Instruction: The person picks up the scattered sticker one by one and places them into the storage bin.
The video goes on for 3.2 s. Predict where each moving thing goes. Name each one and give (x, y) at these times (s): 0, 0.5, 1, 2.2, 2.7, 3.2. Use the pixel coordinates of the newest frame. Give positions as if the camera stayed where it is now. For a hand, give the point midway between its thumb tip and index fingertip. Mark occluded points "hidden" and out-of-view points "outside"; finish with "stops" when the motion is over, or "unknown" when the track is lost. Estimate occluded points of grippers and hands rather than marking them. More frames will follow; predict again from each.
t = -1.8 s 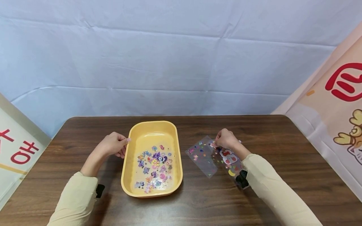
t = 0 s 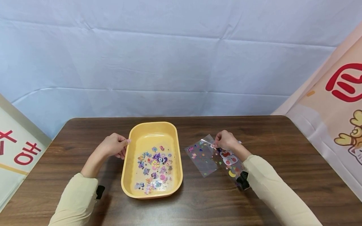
clear sheet of small colorful stickers: (204, 155) (204, 156) (204, 154) (208, 150) (209, 146) (210, 145)
right hand: (221, 144) (221, 144) (223, 143) (226, 138) (227, 134) (226, 133)

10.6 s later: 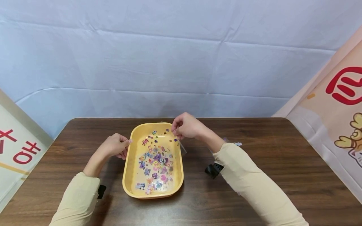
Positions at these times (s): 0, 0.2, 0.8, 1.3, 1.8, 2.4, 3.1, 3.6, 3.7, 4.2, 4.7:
clear sheet of small colorful stickers: hidden (160, 144) (156, 151) (157, 158) (157, 157) (158, 159) stops

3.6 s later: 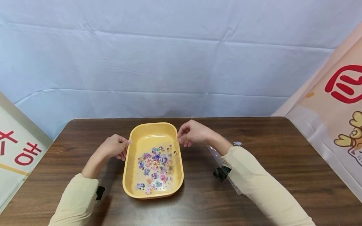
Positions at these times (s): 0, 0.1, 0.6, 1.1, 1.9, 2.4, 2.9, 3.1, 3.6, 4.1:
right hand: (183, 141) (185, 141) (196, 140) (209, 141) (229, 143) (236, 147) (239, 150) (240, 151) (242, 154) (241, 155)

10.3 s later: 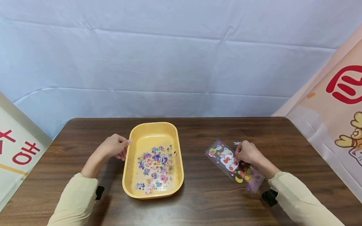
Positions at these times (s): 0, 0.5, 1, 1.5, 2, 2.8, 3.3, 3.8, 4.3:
bunny and fruit sticker sheet: (234, 165) (233, 165) (233, 165) (233, 166) (230, 164) (224, 158) (220, 153) (216, 150) (215, 146)
right hand: (240, 158) (240, 158) (240, 158) (243, 157) (243, 156) (240, 150) (234, 145) (230, 142) (230, 139)

